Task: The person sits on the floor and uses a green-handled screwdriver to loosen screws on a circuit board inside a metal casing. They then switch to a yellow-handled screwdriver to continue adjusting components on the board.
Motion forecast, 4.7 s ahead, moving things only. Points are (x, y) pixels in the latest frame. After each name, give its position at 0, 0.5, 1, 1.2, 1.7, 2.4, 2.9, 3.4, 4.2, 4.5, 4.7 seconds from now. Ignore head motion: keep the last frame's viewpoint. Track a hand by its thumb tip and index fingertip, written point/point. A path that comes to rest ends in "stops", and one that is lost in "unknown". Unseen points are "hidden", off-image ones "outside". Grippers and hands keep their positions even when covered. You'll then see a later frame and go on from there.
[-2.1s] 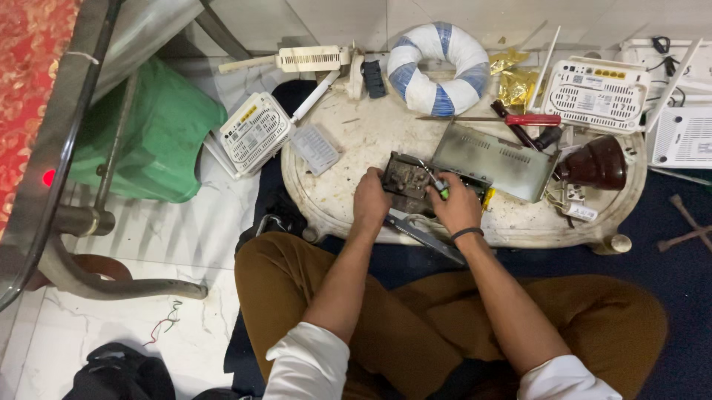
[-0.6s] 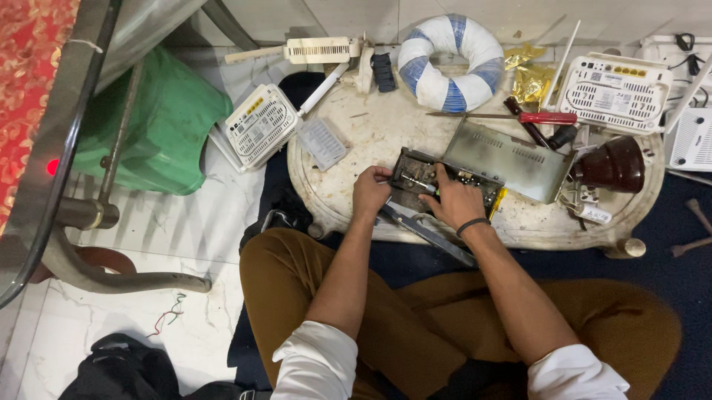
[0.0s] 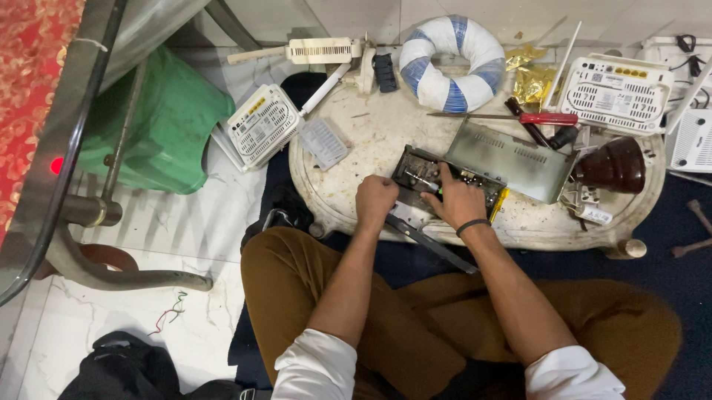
left hand: (392, 183)/(394, 185) (392, 177)/(396, 181) (394, 177)/(397, 179) (393, 176)/(397, 178) (393, 179)/(396, 182) (406, 182)/(413, 188) (407, 183)/(414, 190) (420, 194)/(427, 195) (422, 197)/(428, 197) (421, 196)/(426, 197) (420, 192)/(423, 194)

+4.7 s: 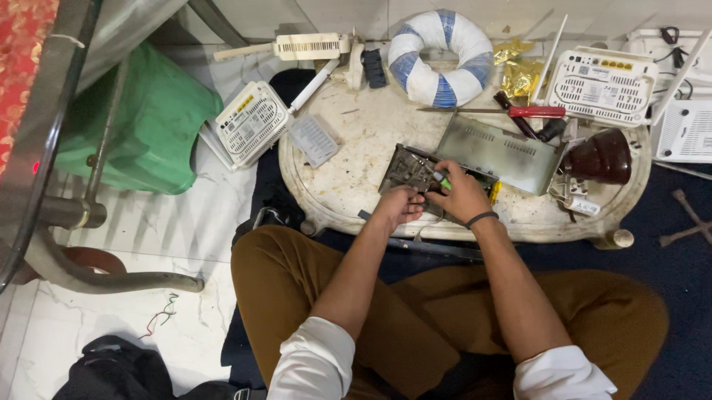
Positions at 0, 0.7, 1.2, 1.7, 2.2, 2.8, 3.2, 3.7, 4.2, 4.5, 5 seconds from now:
green-handled screwdriver: (438, 178) (430, 185) (430, 186) (429, 187) (429, 186) (442, 176) (444, 177) (456, 172) (458, 176) (454, 175) (481, 163)
dusty circuit board: (416, 172) (418, 172) (417, 172) (418, 171) (421, 172) (419, 168) (423, 167) (442, 167) (440, 163) (430, 170) (425, 179)
left hand: (415, 190)/(419, 192) (414, 191)/(420, 193) (415, 191)/(422, 194) (416, 189)/(419, 194) (416, 190)/(418, 193) (416, 186)/(416, 192) (424, 184)/(426, 194) (427, 185)/(434, 174) (432, 179)/(428, 158) (430, 188)/(426, 154) (407, 174)/(412, 153)
right hand: (430, 196)/(441, 169) (431, 195)/(436, 189) (429, 193)/(435, 191) (428, 193)/(432, 188) (427, 193)/(433, 189) (425, 193)/(444, 180) (429, 194)/(448, 158) (444, 187)/(441, 173) (449, 188)/(442, 178) (438, 193)/(436, 168) (468, 167)/(469, 165)

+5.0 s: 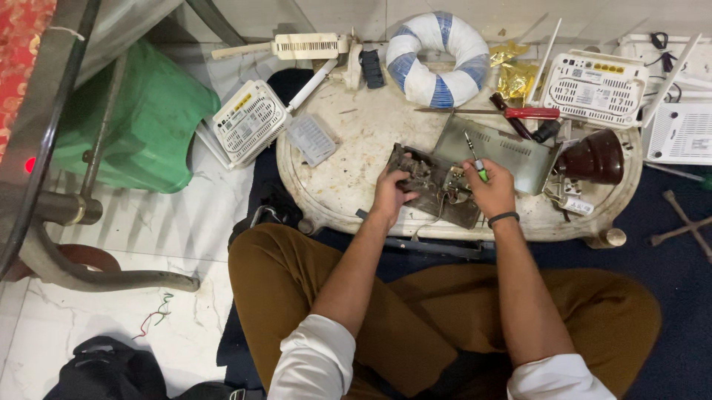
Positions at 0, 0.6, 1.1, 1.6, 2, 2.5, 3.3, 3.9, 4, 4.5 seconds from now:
green-handled screwdriver: (477, 162) (483, 163) (452, 173) (448, 177) (448, 176) (444, 176) stops
left hand: (405, 173)/(409, 153) (397, 172)/(405, 158) (398, 173)/(405, 157) (395, 172)/(405, 163) (395, 172)/(403, 163) (400, 174)/(403, 156) (396, 161)/(404, 161) stops
right hand: (465, 166)/(465, 165) (474, 168)/(476, 164) (435, 180)/(440, 164) (429, 185)/(437, 168) (438, 174)/(441, 164) (434, 178)/(438, 163) stops

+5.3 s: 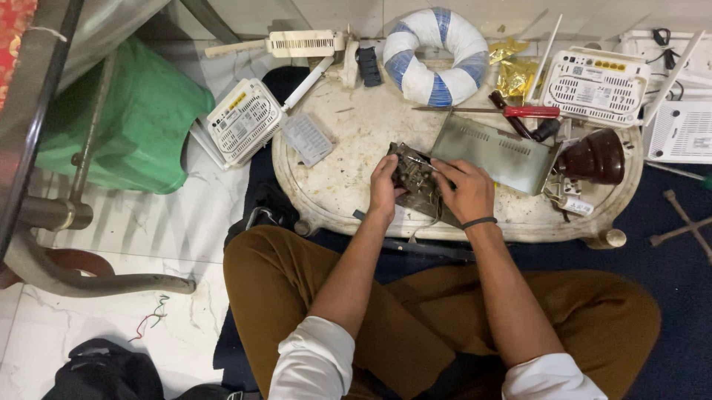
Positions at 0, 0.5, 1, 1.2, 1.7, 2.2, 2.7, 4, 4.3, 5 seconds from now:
green-handled screwdriver: (441, 173) (457, 165) (468, 163) (456, 159) (450, 196) (471, 177) (472, 173) (456, 187) (462, 183) (461, 183)
left hand: (393, 157)/(401, 156) (386, 157)/(391, 157) (384, 162)/(391, 156) (388, 165)/(398, 165) (404, 173)/(405, 171) (399, 168)/(405, 168) stops
right hand: (435, 174)/(434, 161) (447, 166)/(455, 153) (457, 163)/(462, 162) (450, 164)/(451, 153) (445, 176)/(448, 156) (455, 173)/(449, 155) (445, 169)/(441, 166) (432, 177)/(432, 174) (440, 175)/(441, 171) (438, 175)/(438, 171)

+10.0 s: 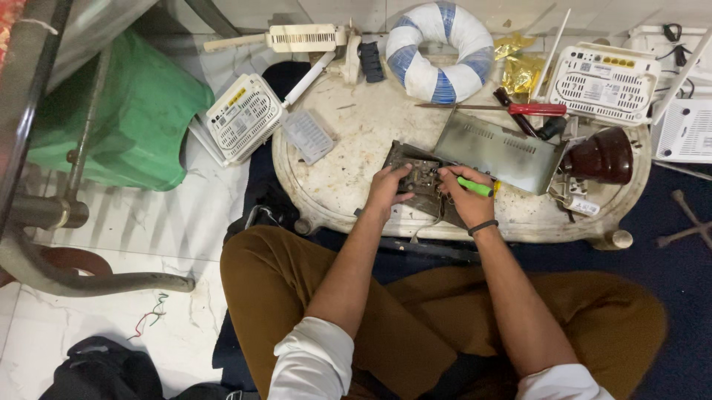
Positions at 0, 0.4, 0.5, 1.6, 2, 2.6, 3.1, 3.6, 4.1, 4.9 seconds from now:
green-handled screwdriver: (468, 184) (472, 184) (473, 185) (465, 190) (464, 189) (464, 187) (463, 187) (462, 185) (468, 185) (445, 200)
right hand: (443, 172)/(441, 172) (449, 171)/(445, 171) (447, 174)/(448, 171) (440, 179)/(442, 176) (440, 178)/(441, 176) (440, 177)/(441, 175) (439, 176)/(441, 171) (438, 177)/(440, 174) (442, 175)/(445, 174) (430, 190)/(432, 183)

